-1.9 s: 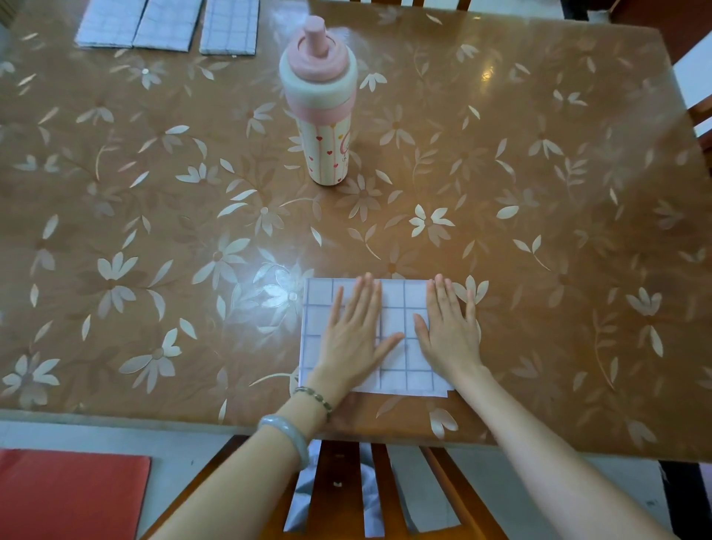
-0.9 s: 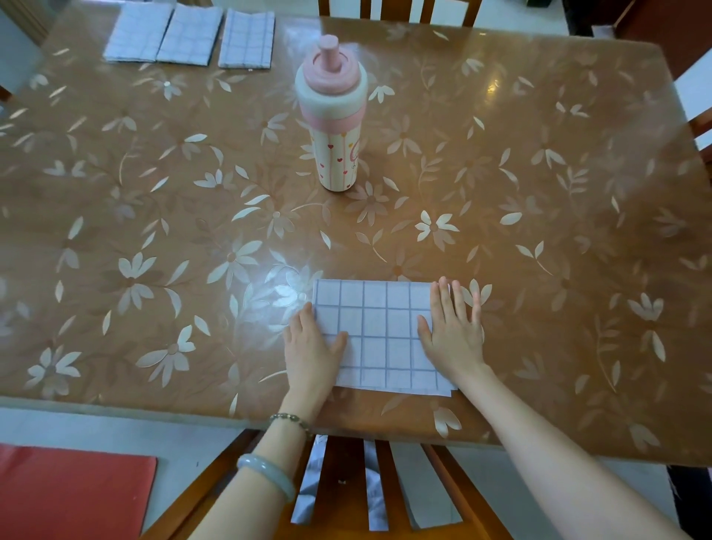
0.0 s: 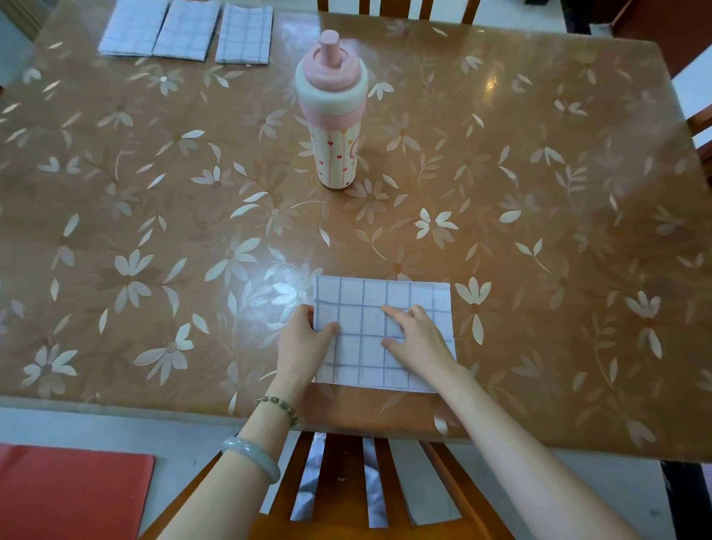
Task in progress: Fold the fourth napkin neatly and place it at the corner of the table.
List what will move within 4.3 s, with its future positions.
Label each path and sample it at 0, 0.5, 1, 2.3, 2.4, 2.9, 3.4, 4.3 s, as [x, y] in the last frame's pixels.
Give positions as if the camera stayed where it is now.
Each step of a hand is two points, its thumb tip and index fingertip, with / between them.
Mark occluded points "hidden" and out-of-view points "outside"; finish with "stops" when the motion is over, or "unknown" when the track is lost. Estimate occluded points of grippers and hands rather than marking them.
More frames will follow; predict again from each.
white napkin with blue grid: [383, 334] [376, 329] [365, 333] [376, 337] [376, 338] [374, 337] [374, 337] [378, 352]
left hand: [336, 323]/[324, 317] [332, 352]/[326, 301] [349, 352]/[350, 289] [372, 316]/[361, 296] [373, 318]/[360, 296] [354, 335]/[333, 298] [364, 360]/[345, 319] [371, 336]/[374, 327]
right hand: [382, 334]/[382, 300] [379, 351]/[373, 293] [342, 352]/[354, 294] [381, 321]/[393, 296] [382, 323]/[395, 297] [381, 325]/[394, 298] [380, 324]/[394, 292] [409, 312]/[417, 283]

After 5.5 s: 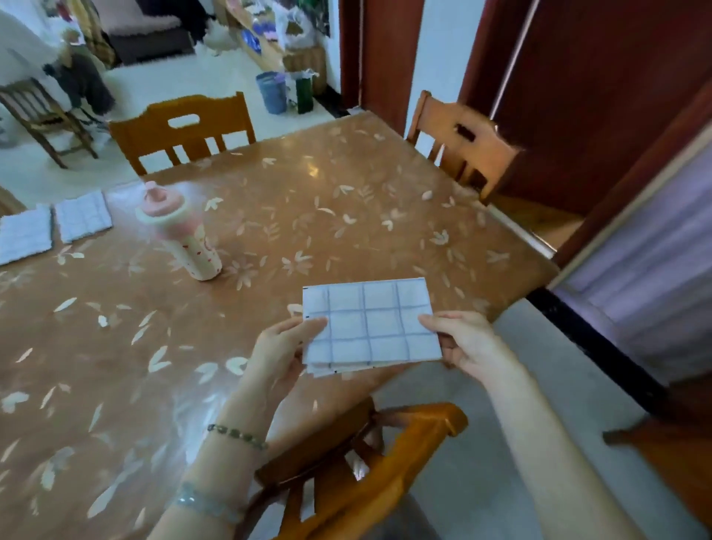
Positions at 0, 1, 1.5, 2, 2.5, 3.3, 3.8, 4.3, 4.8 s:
white napkin with blue grid: [369, 324] outside outside [653, 143] [573, 89] [466, 46] [400, 41] [349, 41] [284, 52]
left hand: [326, 324]/[328, 325] outside [711, 209]/[709, 214] [624, 137]/[624, 140] [556, 94]/[561, 91] [453, 49]/[454, 46] [393, 47]/[395, 43] [350, 47]/[347, 49] [289, 60]/[287, 67]
right hand: [418, 322]/[419, 322] outside outside [689, 143]/[684, 144] [591, 83]/[588, 87] [476, 43]/[477, 42] [407, 36]/[406, 39] [350, 33]/[350, 33] [283, 41]/[284, 41]

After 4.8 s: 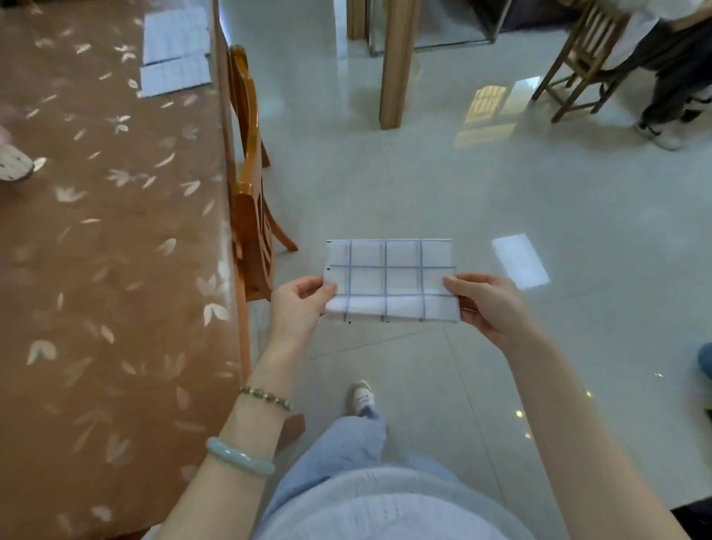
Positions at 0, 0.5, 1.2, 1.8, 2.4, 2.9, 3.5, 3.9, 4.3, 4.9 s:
white napkin with blue grid: [390, 281] [371, 151] [329, 16] outside outside outside [177, 7] stops
left hand: [334, 283]/[330, 280] [324, 150]/[318, 151] [297, 15]/[296, 11] outside outside outside [148, 4]/[147, 6] [152, 1]/[146, 5] outside/[165, 1] outside/[150, 11]
right hand: [443, 283]/[442, 284] [414, 137]/[410, 144] outside/[357, 0] outside outside outside outside outside outside outside

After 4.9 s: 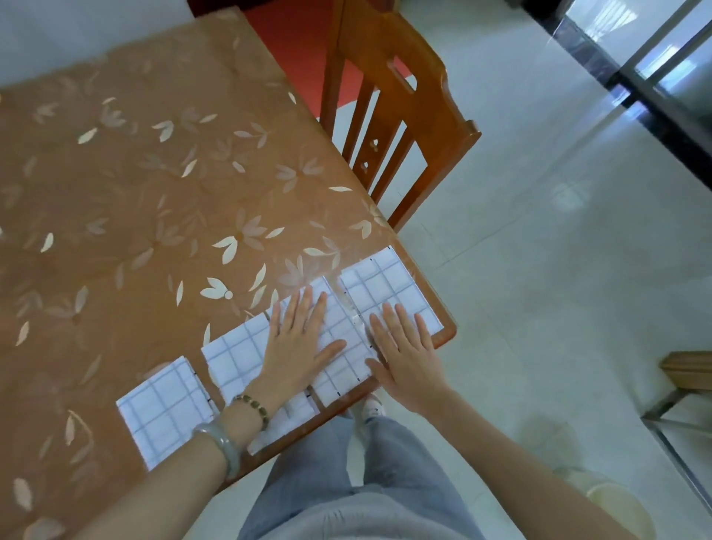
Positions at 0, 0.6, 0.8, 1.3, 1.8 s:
left hand: [343, 334]/[320, 293] [301, 412]/[276, 385] [299, 412]/[276, 390] [239, 422]/[203, 401] [222, 440]/[200, 418]
right hand: [369, 351]/[377, 319] [348, 397]/[338, 370] [349, 390]/[348, 370] [314, 402]/[312, 375] [282, 426]/[272, 390]

